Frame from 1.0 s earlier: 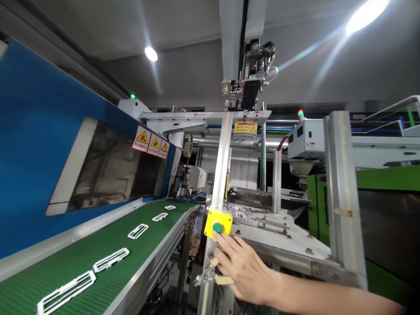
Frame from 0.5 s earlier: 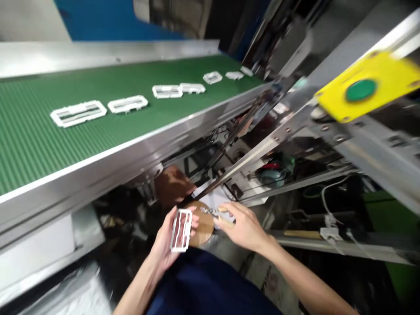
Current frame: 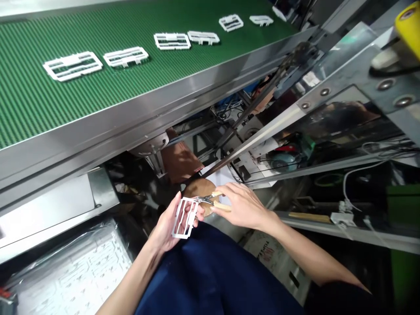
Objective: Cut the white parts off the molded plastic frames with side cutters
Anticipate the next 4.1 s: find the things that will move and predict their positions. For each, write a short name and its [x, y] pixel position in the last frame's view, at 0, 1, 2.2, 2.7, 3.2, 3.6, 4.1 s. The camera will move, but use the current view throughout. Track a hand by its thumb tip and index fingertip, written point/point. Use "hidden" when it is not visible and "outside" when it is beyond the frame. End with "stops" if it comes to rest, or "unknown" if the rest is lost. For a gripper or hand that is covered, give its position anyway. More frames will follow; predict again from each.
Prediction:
side cutters with tan handles: [211, 200] [210, 215] [188, 192] [189, 186] [190, 183] [205, 179] [202, 183]
white plastic frame: [185, 218] [181, 235] [187, 225] [186, 220] [180, 222] [182, 221] [187, 212]
left hand: [183, 195]/[200, 206] [180, 211]/[199, 224] [185, 210]/[194, 214] [181, 214]/[185, 203] [176, 204]/[196, 211] [185, 208]/[190, 206] [194, 211]/[189, 204]
right hand: [214, 208]/[216, 195] [213, 222]/[217, 211] [188, 206]/[190, 200] [187, 201]/[190, 195] [188, 194]/[192, 192] [197, 192]/[201, 189] [196, 198]/[198, 194]

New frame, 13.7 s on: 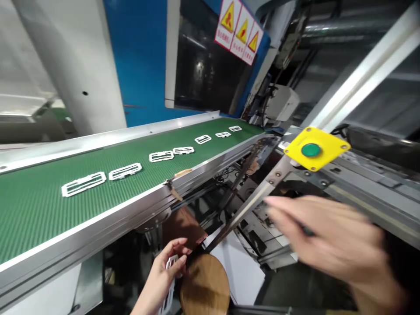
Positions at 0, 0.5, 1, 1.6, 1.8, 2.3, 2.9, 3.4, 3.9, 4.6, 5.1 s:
side cutters with tan handles: [176, 184] [177, 182] [219, 211] [199, 257] [202, 258] [212, 251] [206, 256] [202, 281] outside outside [226, 306]
white plastic frame: [169, 282] [100, 260] outside outside outside outside outside outside hidden hidden outside
white plastic frame: [83, 184] [83, 184] [74, 183] outside outside [183, 302] [188, 297] outside outside outside outside
left hand: [191, 252]/[188, 241] [53, 183]/[55, 180] [69, 200]/[69, 204] [177, 309]/[181, 314] [173, 311]/[177, 303] outside/[169, 314] outside/[170, 312] outside outside outside outside
right hand: [275, 216]/[270, 190] [179, 190]/[173, 173] [210, 223]/[209, 216] [193, 287]/[197, 276] [195, 290]/[199, 276] [205, 271]/[206, 270] [198, 284]/[202, 270] outside/[198, 304] outside outside outside

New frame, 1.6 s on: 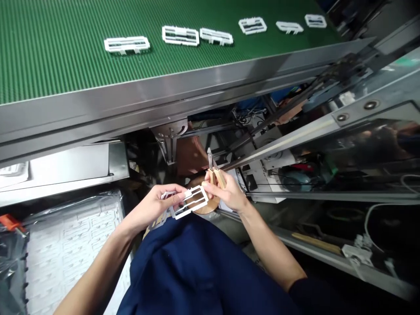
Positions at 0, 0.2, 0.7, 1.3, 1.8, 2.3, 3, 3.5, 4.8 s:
side cutters with tan handles: [213, 169] [215, 170] [226, 169] [219, 171] [209, 187] [214, 224] [214, 225] [224, 206] [215, 210]
white plastic frame: [164, 207] [162, 217] [164, 223] [164, 220] [159, 209] hidden hidden [179, 229] [179, 226]
white plastic frame: [189, 201] [191, 201] [191, 194] [196, 193] [192, 208] [192, 242] [197, 243] [194, 227] [184, 225]
left hand: [188, 195]/[189, 199] [184, 196]/[187, 193] [181, 200]/[179, 197] [182, 198]/[180, 196] [180, 203]/[179, 208] [192, 230]/[192, 236] [198, 227]/[194, 235] [197, 214]/[200, 207] [184, 207]/[199, 205]
right hand: [203, 187]/[207, 181] [204, 189]/[209, 182] [216, 180]/[216, 181] [208, 187]/[212, 180] [200, 204]/[202, 198] [220, 231]/[213, 220] [235, 222]/[229, 222] [229, 214]/[232, 214] [221, 214]/[218, 208]

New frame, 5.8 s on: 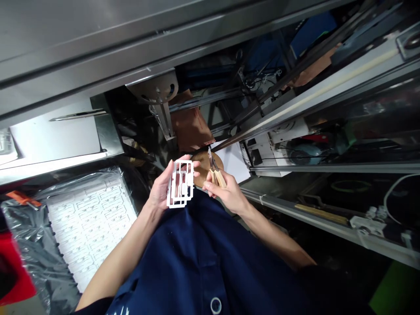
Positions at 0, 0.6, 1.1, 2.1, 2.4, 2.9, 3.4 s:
side cutters with tan handles: [215, 170] [217, 177] [226, 174] [215, 176] [219, 174] [166, 201] [213, 163]
white plastic frame: [176, 191] [173, 188] [169, 185] [173, 186] [172, 185] [182, 179] [179, 187]
white plastic frame: [183, 180] [193, 177] [202, 172] [195, 177] [199, 174] [184, 176] [180, 185]
left hand: [174, 161]/[188, 158] [185, 167]/[184, 168] [162, 154]/[184, 155] [169, 157]/[189, 159] [165, 155]/[187, 157] [176, 154]/[192, 158] [171, 158]/[191, 159]
right hand: [205, 183]/[208, 182] [201, 192]/[208, 191] [209, 186]/[215, 181] [204, 190]/[208, 185] [208, 188]/[212, 183] [180, 201]/[177, 194] [205, 173]/[206, 169]

